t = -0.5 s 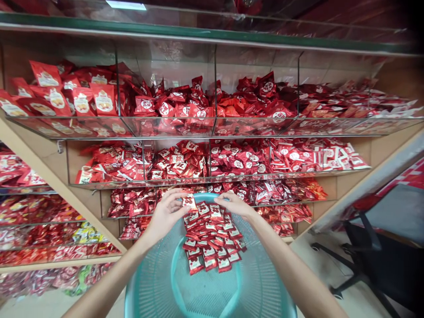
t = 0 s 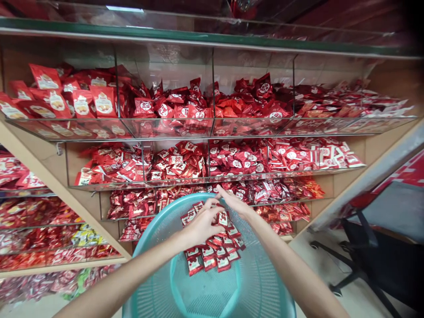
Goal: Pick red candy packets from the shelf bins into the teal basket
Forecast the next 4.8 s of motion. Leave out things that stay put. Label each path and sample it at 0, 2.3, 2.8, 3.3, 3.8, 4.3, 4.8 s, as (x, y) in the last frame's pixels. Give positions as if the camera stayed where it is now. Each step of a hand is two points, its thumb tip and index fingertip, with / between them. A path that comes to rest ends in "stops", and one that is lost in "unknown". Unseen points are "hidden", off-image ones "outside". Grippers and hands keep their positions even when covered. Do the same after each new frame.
red and white candy packet: hidden hidden (189, 151) (202, 196) (209, 202) stops
left hand: (224, 229)/(228, 215) (186, 152)/(190, 145) (190, 157)/(191, 148) (204, 202)/(203, 188) (210, 209)/(210, 196) (200, 192)/(200, 194) (195, 197)/(198, 197)

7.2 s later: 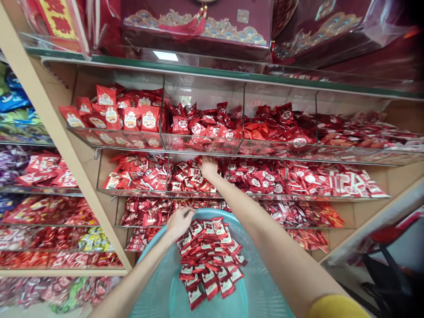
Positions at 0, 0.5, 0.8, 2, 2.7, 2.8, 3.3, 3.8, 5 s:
red and white candy packet: hidden (197, 168) (203, 177) (206, 219) hidden hidden hidden hidden hidden
right hand: (199, 164)/(202, 161) (199, 171)/(196, 165) (209, 188)/(201, 181) (209, 221)/(203, 216) (204, 215)/(203, 206) (203, 201)/(200, 195) (208, 168)/(205, 168) (210, 163)/(206, 162) (213, 193)/(213, 196)

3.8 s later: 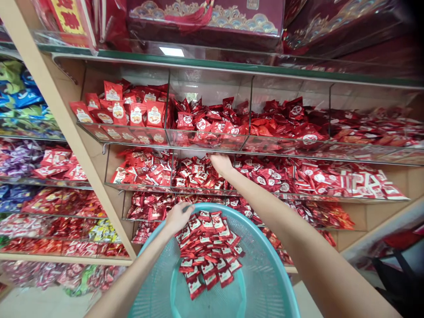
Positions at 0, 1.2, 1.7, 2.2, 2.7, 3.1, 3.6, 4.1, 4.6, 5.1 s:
teal plastic basket: (211, 276) (210, 280) (211, 281) (210, 284) (210, 288) (209, 288) (209, 288) (210, 283) stops
red and white candy packet: hidden (216, 196) (223, 204) (222, 210) (224, 214) (217, 215) (214, 218) stops
left hand: (193, 206)/(193, 205) (192, 203)/(194, 204) (204, 211)/(198, 206) unknown
right hand: (214, 159)/(211, 159) (217, 189)/(217, 192) (221, 209)/(221, 205) (222, 213)/(220, 208) (222, 207)/(220, 206) (214, 207)/(216, 207) (215, 208)/(216, 205) (217, 179)/(213, 179) (220, 165)/(217, 166) (218, 164)/(215, 164)

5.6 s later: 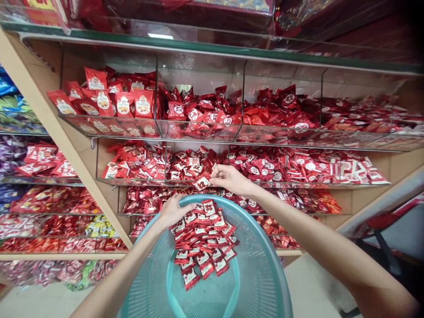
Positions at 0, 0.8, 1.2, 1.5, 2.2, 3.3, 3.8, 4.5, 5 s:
teal plastic basket: (205, 270) (203, 272) (203, 273) (204, 274) (206, 270) (216, 270) (221, 271) (249, 275) (267, 278)
red and white candy packet: (201, 183) (207, 186) (213, 185) (216, 192) (213, 202) (221, 206) (226, 207) stops
left hand: (195, 204)/(190, 197) (189, 198)/(187, 195) (189, 199)/(188, 196) (192, 199)/(191, 198) (199, 198)/(196, 195) (214, 196)/(208, 194) (217, 197)/(210, 195) (249, 194)/(244, 197) (258, 206)/(254, 203)
right hand: (210, 181)/(213, 179) (215, 191)/(214, 183) (219, 195)/(217, 186) (221, 201)/(219, 189) (216, 211)/(214, 195) (222, 215)/(222, 202) (226, 216)/(228, 203) (254, 190)/(247, 201) (268, 198)/(266, 211)

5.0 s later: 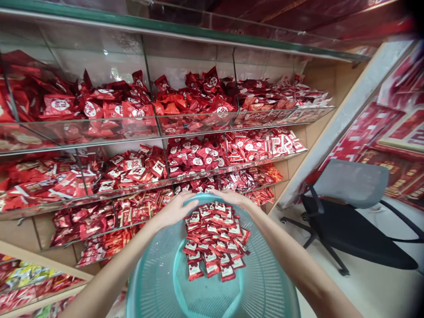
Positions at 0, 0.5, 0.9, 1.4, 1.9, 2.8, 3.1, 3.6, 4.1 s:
teal plastic basket: (211, 269) (226, 258) (238, 248) (219, 252) (205, 243) (214, 238) (212, 240) (214, 243) (214, 245)
left hand: (197, 202)/(199, 198) (169, 270)/(155, 244) (186, 231)/(183, 210) (178, 216)/(180, 197) (172, 210)/(181, 195) (201, 189)/(196, 193) stops
right hand: (212, 189)/(216, 200) (235, 192)/(235, 202) (265, 201)/(261, 211) (268, 218)/(266, 229) (260, 228)/(258, 239) unknown

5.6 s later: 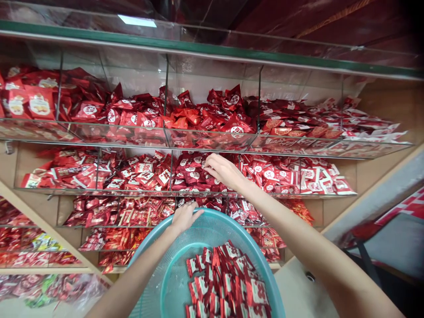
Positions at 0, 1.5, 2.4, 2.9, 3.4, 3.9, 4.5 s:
teal plastic basket: (202, 281) (200, 288) (200, 290) stops
dark red candy packet with round logo: (206, 165) (182, 248) stops
red and white candy packet: hidden (195, 265) (194, 263) (218, 235) (246, 251) (251, 254) (251, 254)
right hand: (206, 169)/(205, 169) (190, 257)/(188, 251) (189, 258)/(186, 263) (215, 225)/(214, 230) (244, 237)/(236, 243) (236, 232)/(227, 235) (197, 274)/(189, 256)

